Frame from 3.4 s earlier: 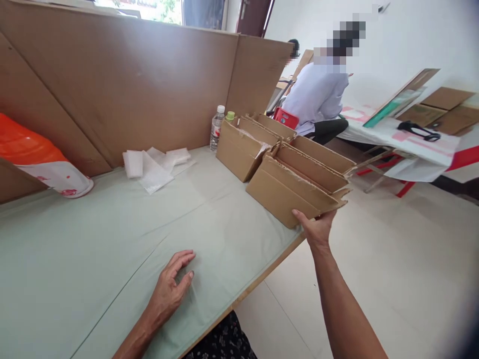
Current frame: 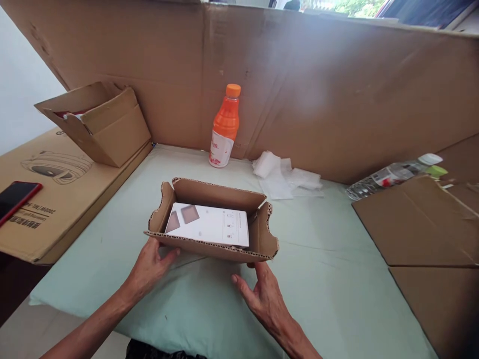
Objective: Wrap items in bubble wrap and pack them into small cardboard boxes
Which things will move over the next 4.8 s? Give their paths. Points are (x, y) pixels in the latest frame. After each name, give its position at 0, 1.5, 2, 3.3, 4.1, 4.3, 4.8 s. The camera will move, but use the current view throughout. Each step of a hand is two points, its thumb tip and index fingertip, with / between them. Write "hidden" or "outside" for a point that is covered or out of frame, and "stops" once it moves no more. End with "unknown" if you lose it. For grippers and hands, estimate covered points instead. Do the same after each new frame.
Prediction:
small cardboard box with white carton: (211, 225) (221, 161) stops
narrow bubble wrap strip: (266, 165) (250, 245) (235, 275) (223, 271) (223, 260) (223, 257) (221, 263)
left hand: (180, 244)/(176, 235) (204, 246)/(206, 232) (222, 278)/(228, 263) (200, 297)/(209, 287) (204, 287)/(211, 271) (205, 298)/(212, 277) (208, 285)/(212, 265)
right hand: (239, 271)/(241, 253) (270, 267)/(263, 261) (248, 266)/(237, 260) (250, 303)/(246, 289) (228, 308)/(225, 291) (225, 305)/(219, 293) (224, 300)/(219, 284)

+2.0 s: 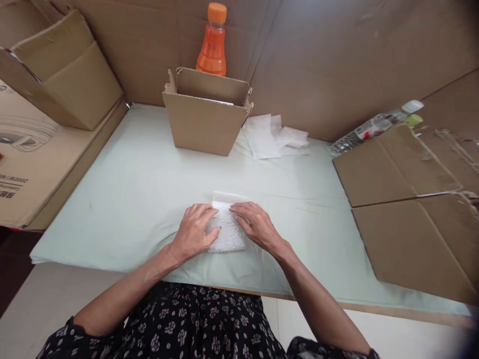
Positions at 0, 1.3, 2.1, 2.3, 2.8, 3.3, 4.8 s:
narrow bubble wrap strip: (227, 223) (215, 221) (215, 212) (215, 210) (213, 215) (209, 219) (267, 76)
left hand: (215, 226)/(219, 214) (197, 241)/(204, 234) (200, 234)/(204, 222) (201, 242)/(206, 225) (203, 232)/(205, 217) (196, 228)/(195, 210) (193, 109)/(203, 90)
right hand: (237, 215)/(228, 211) (239, 239)/(236, 229) (220, 246)/(218, 235) (218, 245)/(213, 238) (217, 242)/(213, 231) (214, 238)/(210, 226) (271, 76)/(279, 75)

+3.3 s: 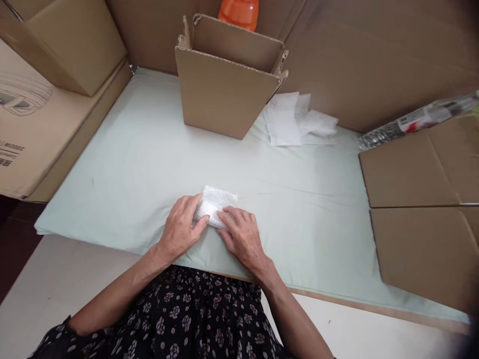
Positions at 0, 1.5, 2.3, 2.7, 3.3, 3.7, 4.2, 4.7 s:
small cardboard box with white carton: (228, 83) (236, 82) (236, 79) (236, 80) (229, 85) (269, 146) (331, 183) (428, 174)
narrow bubble wrap strip: (217, 206) (328, 16) (271, 63) (269, 74) (272, 77) (310, 160) (363, 205) (437, 195)
left hand: (204, 214)/(204, 196) (213, 71)/(227, 44) (211, 72)/(225, 67) (214, 74)/(226, 65) (192, 99)/(186, 74) (211, 161)/(208, 143) (275, 185)/(264, 163) (360, 187)/(363, 159)
right hand: (221, 227)/(218, 213) (336, 18)/(345, 19) (281, 69)/(278, 68) (274, 87)/(269, 93) (265, 115)/(266, 101) (289, 190)/(289, 188) (328, 230)/(344, 217) (377, 219)/(410, 207)

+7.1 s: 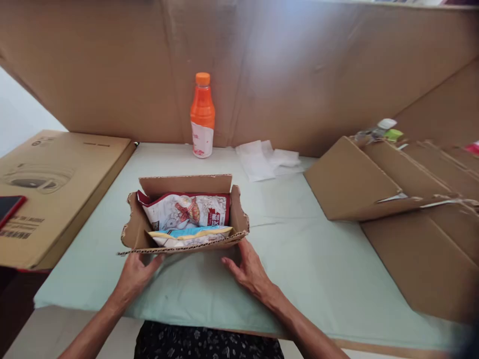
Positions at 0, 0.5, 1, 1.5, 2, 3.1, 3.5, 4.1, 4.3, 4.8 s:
small cardboard box with snack bags: (186, 217) (204, 153) (207, 150) stops
square bubble wrap sheet: (255, 162) (255, 162) (256, 161) (232, 227) (228, 246) (212, 244) (207, 239) (208, 238) (209, 239) (219, 247)
left hand: (161, 248)/(151, 234) (187, 179)/(176, 167) (185, 180)/(170, 169) (222, 240)/(210, 225) (214, 244)/(208, 231) (185, 227)/(200, 219) (164, 285)/(191, 258) (178, 250)/(179, 235) (178, 248)/(172, 230) (184, 224)/(192, 205)
right hand: (226, 257)/(230, 230) (229, 184)/(229, 171) (263, 180)/(258, 178) (236, 256)/(242, 260) (231, 277)/(239, 282) (260, 262)/(243, 250) (243, 251)/(236, 251) (238, 238)/(237, 224) (235, 231)/(238, 219) (237, 255)/(246, 233)

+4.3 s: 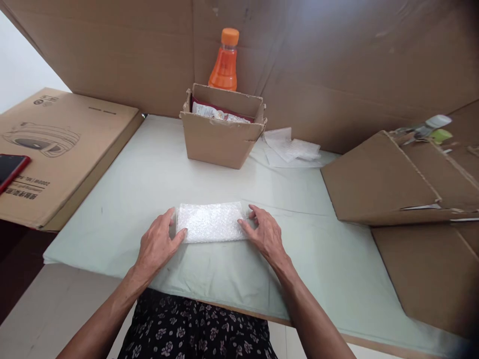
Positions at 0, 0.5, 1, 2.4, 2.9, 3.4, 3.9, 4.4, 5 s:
small cardboard box with snack bags: (222, 129) (222, 129) (222, 129) (222, 129) (222, 129) (228, 148) (234, 187) (230, 181) (212, 184)
square bubble wrap sheet: (213, 222) (222, 231) (216, 230) (211, 229) (238, 221) (318, 184) (216, 181) stops
left hand: (181, 227)/(176, 210) (189, 204)/(199, 186) (196, 270)/(217, 252) (202, 229)/(202, 204) (211, 164)/(219, 144) (205, 165)/(216, 167) (204, 209)/(216, 212) (204, 207)/(218, 207) (184, 207)/(176, 192)
right hand: (240, 218)/(245, 207) (241, 241)/(251, 221) (233, 255)/(227, 248) (222, 233)/(219, 228) (243, 223)/(237, 219) (311, 191)/(312, 184) (234, 188)/(232, 196) (238, 197)/(228, 198) (244, 227)/(249, 205)

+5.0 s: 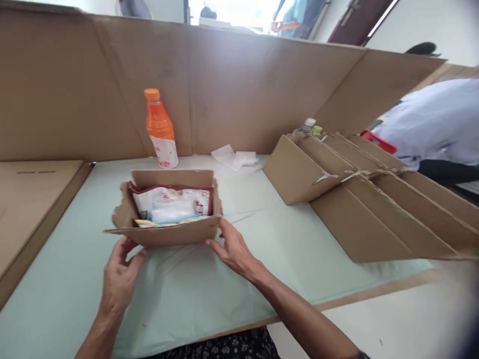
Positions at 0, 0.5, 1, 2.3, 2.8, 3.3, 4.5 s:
small cardboard box with snack bags: (171, 211) (327, 242) (363, 235) (353, 228) stops
square bubble wrap sheet: (172, 210) (310, 231) hidden hidden hidden hidden (192, 162)
left hand: (148, 244)/(137, 231) (266, 256)/(262, 229) (320, 263)/(318, 228) (248, 351)/(265, 340) (249, 346)/(261, 336) (249, 348)/(260, 339) (209, 194)/(204, 190)
right hand: (210, 241)/(210, 220) (329, 279)/(334, 279) (342, 286)/(355, 275) (371, 295)/(359, 274) (353, 224)/(341, 221) unknown

